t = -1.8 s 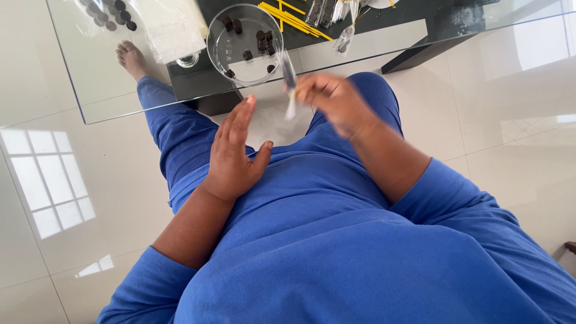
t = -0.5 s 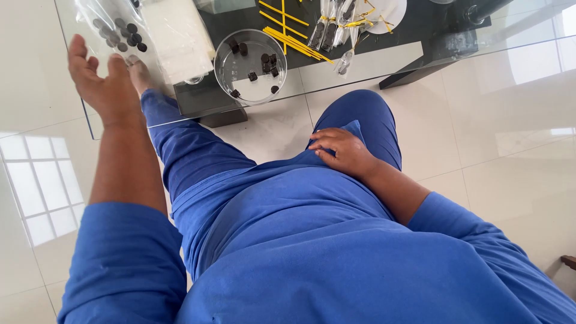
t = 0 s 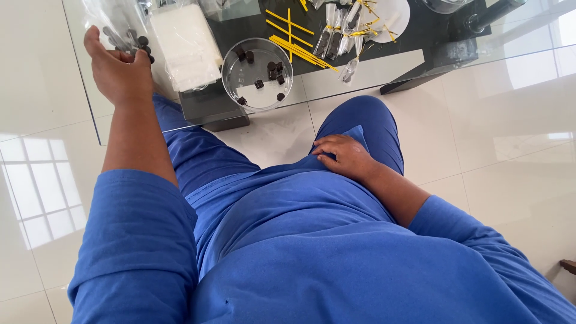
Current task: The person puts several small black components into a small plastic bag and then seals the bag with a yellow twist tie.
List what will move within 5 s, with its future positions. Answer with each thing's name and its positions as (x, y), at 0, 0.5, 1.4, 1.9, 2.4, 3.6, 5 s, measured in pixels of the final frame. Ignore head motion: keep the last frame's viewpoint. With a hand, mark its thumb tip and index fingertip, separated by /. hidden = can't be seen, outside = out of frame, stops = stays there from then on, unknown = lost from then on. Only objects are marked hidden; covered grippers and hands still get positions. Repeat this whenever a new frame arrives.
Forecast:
small clear plastic bag with black components: (117, 36) (114, 41) (290, 140) (294, 146) (291, 157) (283, 143) (292, 149)
left hand: (139, 55)/(92, 30) (119, 57)/(131, 72) (281, 150)/(281, 131) (279, 154)/(280, 153) (285, 161)/(287, 162) (274, 149)/(275, 143) (279, 150)/(279, 145)
right hand: (319, 157)/(313, 153) (318, 158)/(311, 154) (295, 146)/(293, 141) (289, 162)/(289, 151) (288, 166)/(287, 160) (289, 145)/(287, 140) (291, 156)/(289, 139)

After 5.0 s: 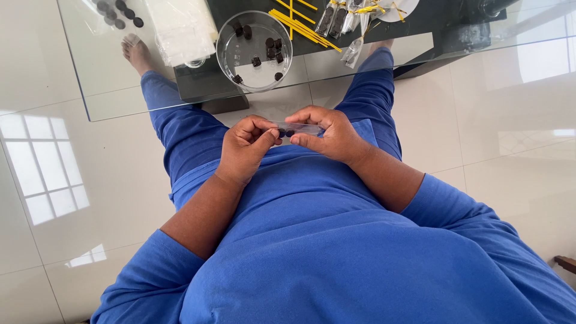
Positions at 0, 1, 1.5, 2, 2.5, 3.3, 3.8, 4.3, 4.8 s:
left hand: (277, 132)/(276, 126) (276, 132)/(278, 122) (274, 129)/(274, 125) (279, 132)/(281, 130) (277, 132)/(279, 126) (291, 142)/(291, 135) (291, 146)/(294, 140) (287, 147)/(292, 143) (287, 143)/(289, 144)
right hand: (288, 137)/(287, 119) (294, 135)/(292, 124) (289, 145)/(288, 125) (296, 129)/(296, 130) (300, 132)/(296, 125) (295, 141)/(293, 130) (292, 140)/(292, 138) (291, 143)/(294, 140) (291, 149)/(292, 143)

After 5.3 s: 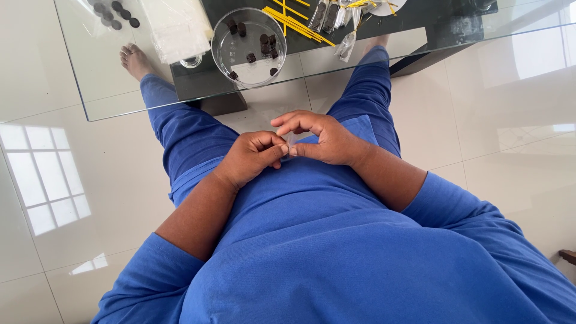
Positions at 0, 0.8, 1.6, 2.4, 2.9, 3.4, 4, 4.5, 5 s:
small clear plastic bag with black components: (287, 144) (285, 140) (285, 141) (271, 134) (272, 134) (270, 133) (268, 128) (263, 123) (266, 122)
yellow twist tie: hidden hidden hidden hidden (311, 42) (312, 46) (305, 51) (299, 55) (254, 131)
left hand: (288, 149)/(289, 151) (289, 140)/(291, 134) (280, 139)/(289, 143) (270, 136)/(279, 137) (270, 137)/(279, 140) (268, 136)/(278, 138) (266, 131)/(276, 132) (262, 126)/(271, 127) (265, 124)/(269, 120)
right hand: (286, 149)/(280, 135) (288, 139)/(290, 133) (287, 140)/(290, 137) (326, 69)/(321, 51) (327, 81)/(331, 68) (337, 61)/(340, 70) (357, 37)/(358, 33) (325, 73)/(320, 58) (278, 123)/(273, 123)

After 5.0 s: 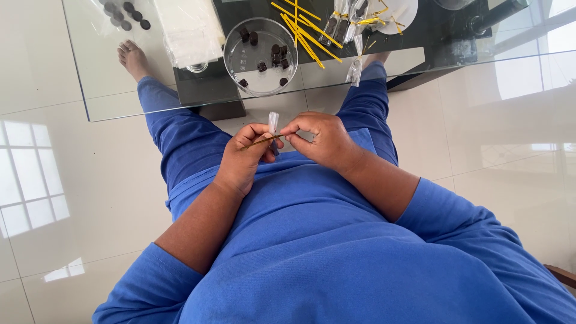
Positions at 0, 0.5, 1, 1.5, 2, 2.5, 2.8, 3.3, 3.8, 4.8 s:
small clear plastic bag with black components: (274, 132) (281, 136) (283, 136) (279, 137) (288, 158) (289, 146) (286, 142) (286, 132) (285, 121) (281, 140)
yellow twist tie: (263, 140) (266, 151) (267, 141) (268, 139) (277, 150) (285, 151) (287, 145) (289, 134) (289, 129) (280, 140)
left hand: (273, 134)/(277, 130) (279, 141)/(281, 138) (285, 149)/(284, 138) (275, 140)/(281, 135) (285, 162)/(282, 116) (284, 153)/(270, 106) (293, 158)/(283, 115) (284, 151)/(284, 154) (290, 152)/(285, 149) (282, 145)/(284, 137)
right hand: (286, 133)/(282, 134) (283, 146)/(286, 144) (284, 141)/(290, 142) (290, 143)/(293, 143) (287, 156)/(272, 133) (284, 143)/(282, 143) (284, 136)/(283, 136) (289, 129)/(291, 132) (292, 131)/(292, 132) (287, 131)/(287, 137)

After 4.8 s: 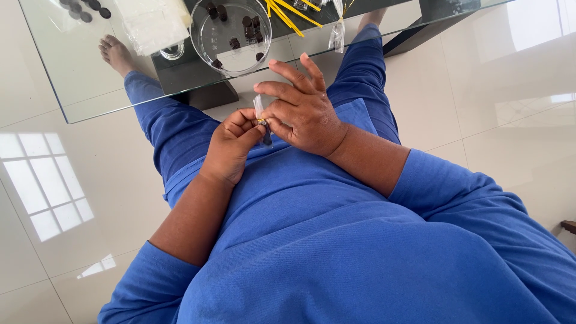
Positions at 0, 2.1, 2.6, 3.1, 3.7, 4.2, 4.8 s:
small clear plastic bag with black components: hidden hidden hidden hidden outside (76, 9) (209, 72)
left hand: (265, 126)/(266, 118) (253, 138)/(260, 121) unknown

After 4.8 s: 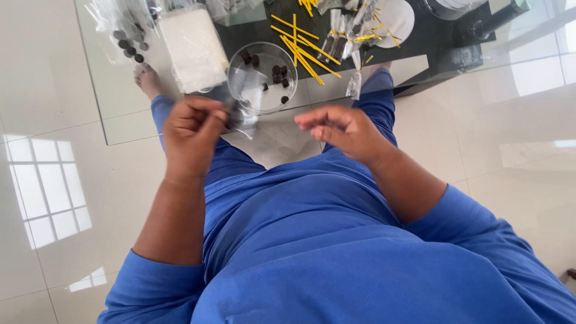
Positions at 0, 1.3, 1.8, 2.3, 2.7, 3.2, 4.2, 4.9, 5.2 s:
small clear plastic bag with black components: (241, 110) (299, 147) (295, 151) (295, 153) (298, 149) (299, 139) stops
left hand: (225, 112)/(218, 108) (285, 153)/(288, 154) (284, 157)/(285, 156) (294, 163)/(295, 157) (289, 153)/(295, 151) (286, 146)/(290, 139) (293, 151)/(294, 141) (293, 152)/(295, 145) (288, 150)/(292, 145)
right hand: (309, 132)/(301, 120) (301, 153)/(301, 151) (298, 155)/(301, 154) (302, 160)/(304, 157) (306, 153)/(307, 153) (307, 143)/(308, 141) (304, 149)/(305, 140) (306, 151)/(307, 144) (306, 149)/(308, 145)

